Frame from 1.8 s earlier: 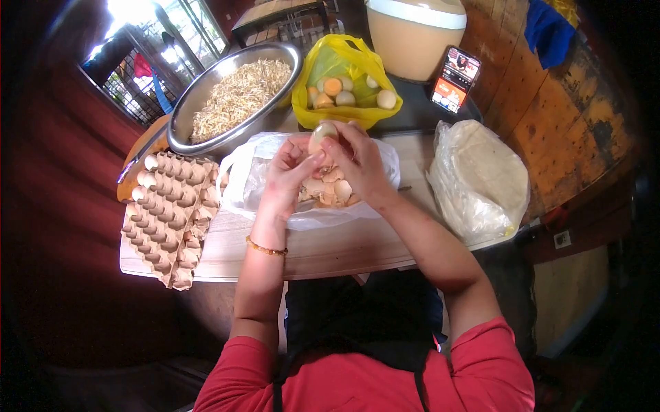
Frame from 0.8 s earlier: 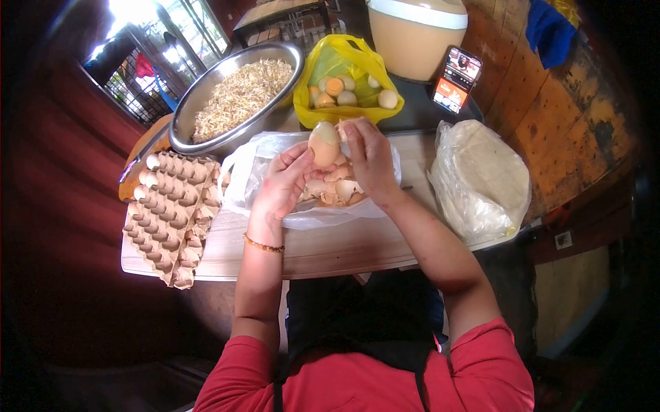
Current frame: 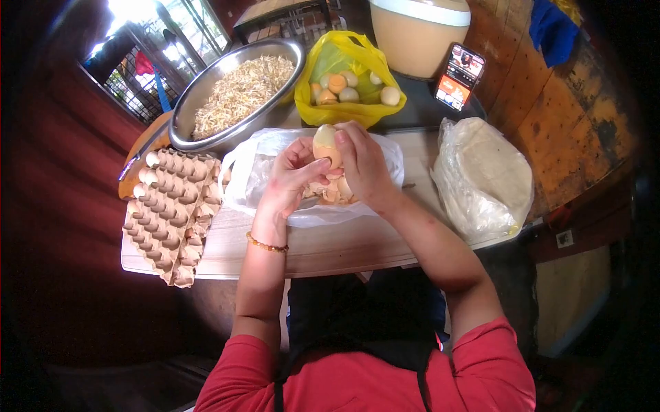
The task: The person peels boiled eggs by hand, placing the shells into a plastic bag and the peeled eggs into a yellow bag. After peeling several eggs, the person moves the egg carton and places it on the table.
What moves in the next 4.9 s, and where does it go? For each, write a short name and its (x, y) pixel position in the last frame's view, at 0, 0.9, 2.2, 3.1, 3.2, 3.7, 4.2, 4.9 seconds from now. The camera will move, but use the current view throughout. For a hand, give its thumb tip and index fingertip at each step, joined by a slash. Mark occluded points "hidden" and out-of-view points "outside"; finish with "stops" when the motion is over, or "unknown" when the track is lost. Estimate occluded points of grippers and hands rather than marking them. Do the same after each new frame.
left hand: (324, 157)/(327, 142) (325, 157)/(326, 144) (320, 158)/(325, 134) (322, 143)/(323, 128) (320, 143)/(322, 128) (311, 141)/(323, 142) (318, 144)/(312, 133) (317, 145)/(321, 132)
right hand: (337, 133)/(334, 130) (345, 128)/(340, 131) (346, 125)/(349, 129) (331, 138)/(331, 135) (331, 140)/(328, 134) (339, 132)/(344, 138) (331, 138)/(332, 125) (348, 123)/(346, 119)

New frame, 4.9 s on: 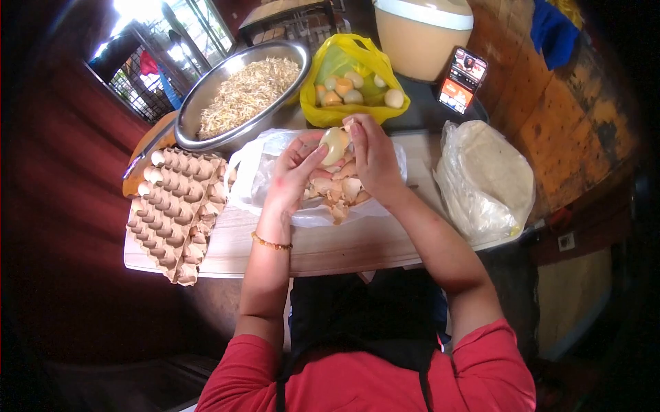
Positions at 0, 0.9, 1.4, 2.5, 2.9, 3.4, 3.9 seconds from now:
boiled egg: (333, 145) (326, 148) (326, 149) (320, 143) (324, 144) (327, 151) (319, 153)
left hand: (323, 146)/(326, 133) (326, 147)/(324, 134) (326, 147)/(325, 136) (291, 132)/(334, 140) (299, 131)/(342, 145) (307, 136)/(343, 154) (298, 135)/(336, 153)
right hand: (353, 124)/(351, 121) (333, 143)/(335, 132) (340, 139)/(337, 132) (330, 157)/(326, 122) (338, 141)/(331, 123) (343, 139)/(346, 132) (345, 135)/(339, 123)

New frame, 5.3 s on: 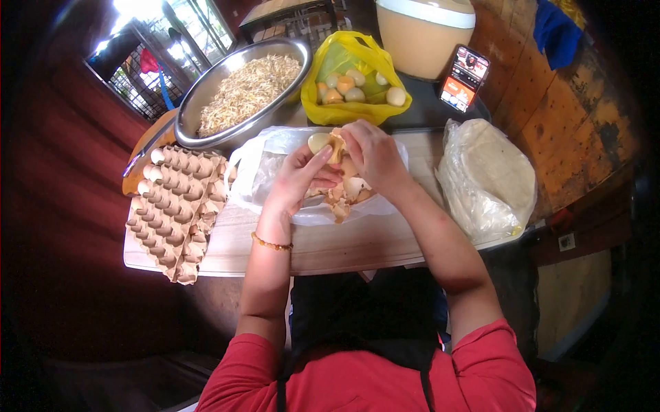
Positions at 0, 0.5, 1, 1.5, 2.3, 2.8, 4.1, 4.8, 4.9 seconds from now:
boiled egg: (325, 146) (321, 143) (274, 133) (337, 90) (376, 85) stops
boiled egg: (153, 173) (153, 173) (153, 173) (153, 173) hidden hidden (327, 144) (318, 149) (318, 149)
left hand: (322, 140)/(333, 150) (313, 139)/(321, 140) (255, 129)/(286, 117) (331, 78)/(341, 85) (151, 162)/(141, 164) (156, 169)/(146, 164) (317, 142)/(330, 137) (314, 146)/(325, 138) (316, 147)/(325, 139)
right hand: (345, 133)/(346, 132) (346, 127)/(346, 128) (344, 136)/(343, 133) (331, 164)/(331, 150) (326, 158)/(325, 143) (335, 153)/(335, 144) (327, 160)/(322, 119) (324, 156)/(318, 120) (325, 153)/(319, 122)

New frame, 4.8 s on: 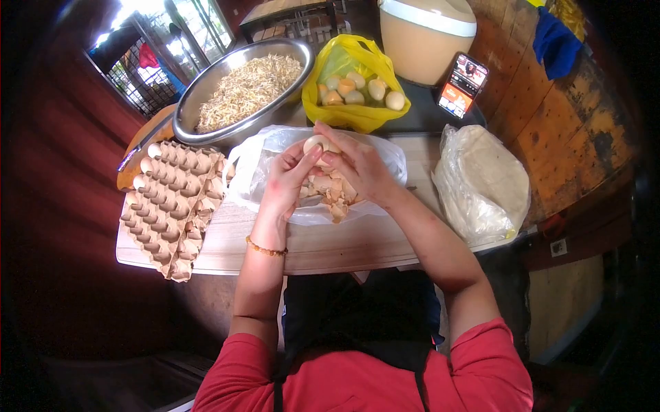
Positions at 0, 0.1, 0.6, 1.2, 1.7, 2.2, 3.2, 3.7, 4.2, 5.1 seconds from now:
boiled egg: (321, 148) (320, 149) (312, 148) (327, 153) (328, 149) (330, 149) (335, 149) (335, 151) (337, 151) (307, 157)
left hand: (316, 145)/(326, 139) (317, 147)/(326, 140) (306, 143)/(314, 136) (318, 155)/(320, 144) (333, 159)/(320, 148) (326, 154)/(318, 144) (316, 149)/(325, 142) (322, 154)/(327, 147) (316, 153)/(328, 146) (299, 144)/(292, 120)
right hand: (326, 156)/(321, 121) (326, 153)/(321, 122) (333, 140)/(330, 130) (342, 135)/(340, 138) (339, 137)/(335, 139) (347, 131)/(343, 133) (341, 133)/(340, 136) (348, 129)/(349, 130) (346, 130)/(344, 134) (339, 135)/(345, 124)

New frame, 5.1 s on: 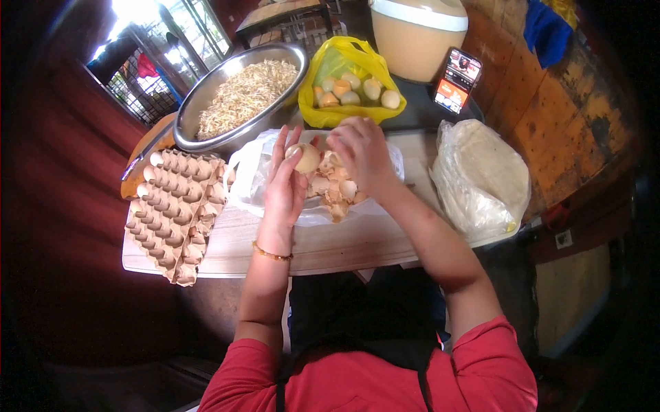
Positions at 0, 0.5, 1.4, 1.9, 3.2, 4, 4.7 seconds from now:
boiled egg: (302, 159) (319, 154) (328, 146) (326, 153) (368, 81) hidden hidden
left hand: (294, 147)/(288, 124) (314, 150)/(313, 135) (305, 145)/(310, 130) (308, 147)/(316, 140) (382, 103)/(376, 88) (341, 107)/(342, 102) (337, 105)/(341, 101)
right hand: (333, 136)/(339, 125) (326, 147)/(326, 138) (349, 125)/(344, 133) (343, 130)/(341, 134) (383, 118)/(386, 102) (377, 91)/(391, 89) (390, 74)/(392, 77)

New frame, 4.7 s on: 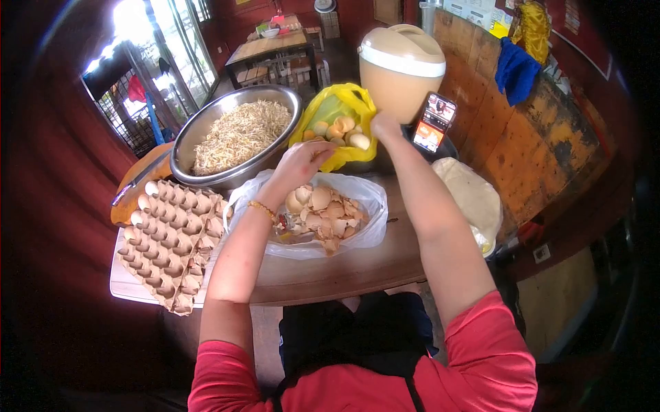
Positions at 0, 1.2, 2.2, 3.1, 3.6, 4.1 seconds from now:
boiled egg: hidden hidden (234, 268) (311, 193) (311, 198) (313, 190)
left hand: (331, 151)/(334, 146) (137, 224)/(131, 220) (237, 272)/(226, 254) (303, 189)/(317, 185) (303, 191)/(314, 186) (308, 192)/(308, 179)
right hand: (375, 118)/(376, 120) (336, 193)/(343, 192) (306, 210)/(309, 204) (316, 198)/(307, 172) (320, 189)/(308, 177) (320, 186)/(317, 179)

